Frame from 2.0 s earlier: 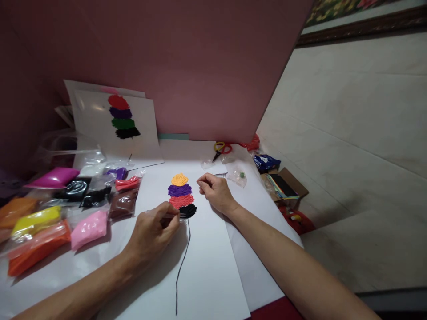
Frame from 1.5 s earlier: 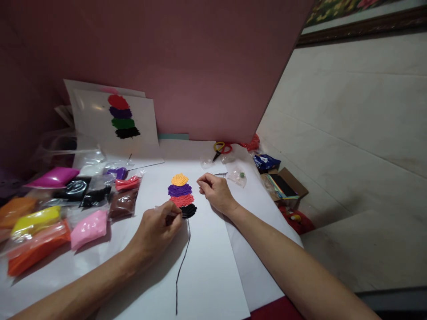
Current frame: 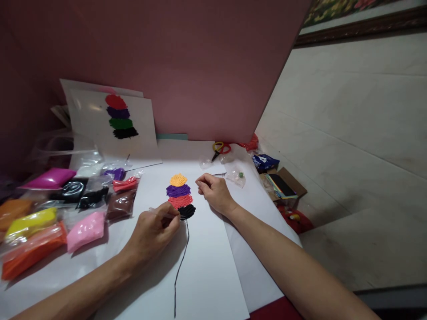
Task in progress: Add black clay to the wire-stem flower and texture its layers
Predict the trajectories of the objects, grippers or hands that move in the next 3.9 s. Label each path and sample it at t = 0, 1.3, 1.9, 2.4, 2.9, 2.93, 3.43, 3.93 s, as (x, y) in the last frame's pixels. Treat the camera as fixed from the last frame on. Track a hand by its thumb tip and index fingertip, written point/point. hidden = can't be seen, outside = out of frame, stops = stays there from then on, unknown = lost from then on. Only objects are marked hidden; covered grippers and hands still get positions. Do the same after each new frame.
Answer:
clear plastic fork: (167, 213) (161, 211) (157, 210) (161, 213) (159, 210) (159, 210) (168, 216) (170, 221)
left hand: (176, 216)/(177, 221) (173, 213)/(171, 221) (170, 213)/(166, 222) (169, 215)/(167, 224) (173, 212)/(168, 221) (174, 211)/(169, 221) (176, 213)/(171, 226) (170, 222)/(168, 234)

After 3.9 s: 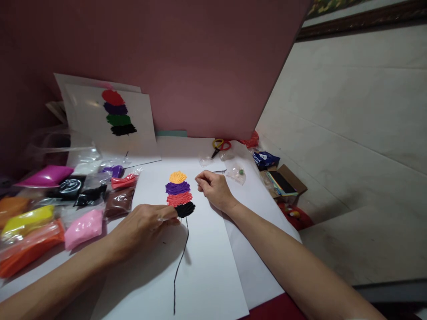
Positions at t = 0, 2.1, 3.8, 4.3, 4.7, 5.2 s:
clear plastic fork: (169, 219) (167, 210) (170, 207) (168, 206) (152, 193) (172, 204)
left hand: (170, 220)/(167, 232) (170, 214)/(162, 223) (172, 210)/(168, 218) (168, 210)/(160, 219) (162, 191)/(162, 201) (170, 205)/(172, 215)
right hand: (199, 179)/(197, 185) (198, 179)/(196, 185) (198, 179)/(196, 184) (199, 179)/(196, 185) (199, 177)/(195, 181) (175, 210)/(164, 208)

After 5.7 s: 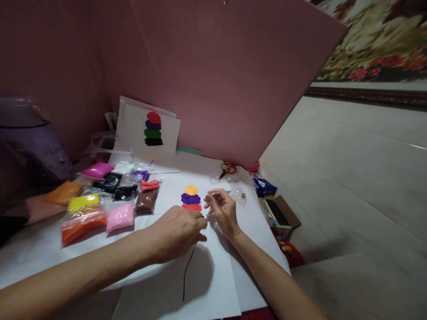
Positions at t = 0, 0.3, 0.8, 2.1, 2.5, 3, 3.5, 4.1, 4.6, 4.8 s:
clear plastic fork: (215, 198) (218, 197) (225, 188) (215, 221) (215, 221) (215, 221) (216, 222) (222, 221) (219, 221) (218, 222)
left hand: (202, 235)/(198, 234) (218, 307)/(212, 283) (224, 287)/(222, 282) (227, 279)/(222, 280) (226, 277)/(223, 280) (224, 279)/(223, 279) (225, 279)/(222, 282) (229, 280)/(225, 274) stops
right hand: (207, 195)/(208, 196) (211, 193)/(207, 195) (216, 184)/(215, 186) (204, 222)/(202, 224) (203, 222)/(201, 225) (204, 221)/(203, 228) (207, 221)/(206, 228) (210, 218)/(210, 224) (207, 219)/(206, 226) (207, 221)/(207, 228)

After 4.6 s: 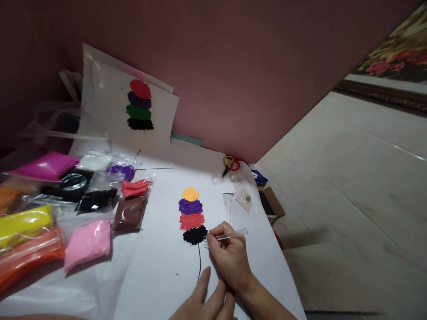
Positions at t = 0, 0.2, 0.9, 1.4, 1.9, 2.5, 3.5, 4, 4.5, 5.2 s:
clear plastic fork: (225, 236) (224, 237) (226, 234) (234, 225) (217, 224) (216, 230) (215, 229) (213, 229) stops
right hand: (210, 234)/(210, 242) (211, 235)/(210, 244) (214, 234)/(214, 242) (218, 221)/(221, 225) (205, 225)/(202, 226) (207, 231)/(199, 230) (204, 230)/(198, 230) (203, 230)/(198, 230) (201, 232)/(196, 231) (200, 233)/(194, 233)

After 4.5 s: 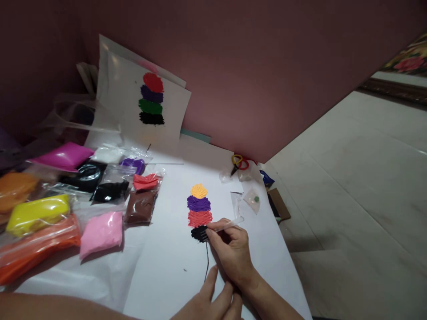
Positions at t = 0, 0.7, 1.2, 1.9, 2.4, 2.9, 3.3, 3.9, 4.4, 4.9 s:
clear plastic fork: (221, 227) (219, 229) (218, 229) (219, 229) (218, 229) (216, 237) (212, 242) (229, 230) (225, 229) (225, 229)
left hand: (245, 313)/(240, 301) (243, 312)/(238, 304) (241, 312)/(237, 307) (243, 310)/(236, 308) (242, 310)/(236, 309) (243, 314)/(237, 313) (242, 319)/(237, 314) (243, 317)/(237, 313) (242, 316)/(237, 312) (243, 316)/(239, 308)
right hand: (209, 229)/(204, 228) (208, 231)/(202, 230) (207, 232)/(201, 231) (207, 232)/(201, 232) (206, 232)/(200, 232) (207, 236)/(199, 234) (206, 241)/(195, 237) (216, 228)/(211, 229) (213, 231)/(212, 233) (213, 230)/(214, 235)

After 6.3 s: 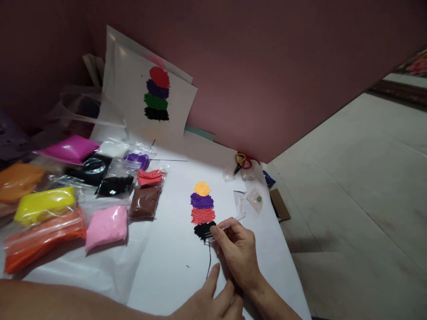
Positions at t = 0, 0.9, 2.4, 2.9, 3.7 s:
clear plastic fork: (224, 226) (222, 230) (256, 259) (251, 237) (234, 225)
left hand: (244, 313)/(240, 307) (241, 310)/(239, 309) (234, 255)/(223, 286) (258, 297)/(221, 316) outside
right hand: (212, 225)/(216, 235) (211, 229)/(213, 238) (242, 257)/(237, 265) (239, 237)/(236, 244) (227, 219)/(226, 231)

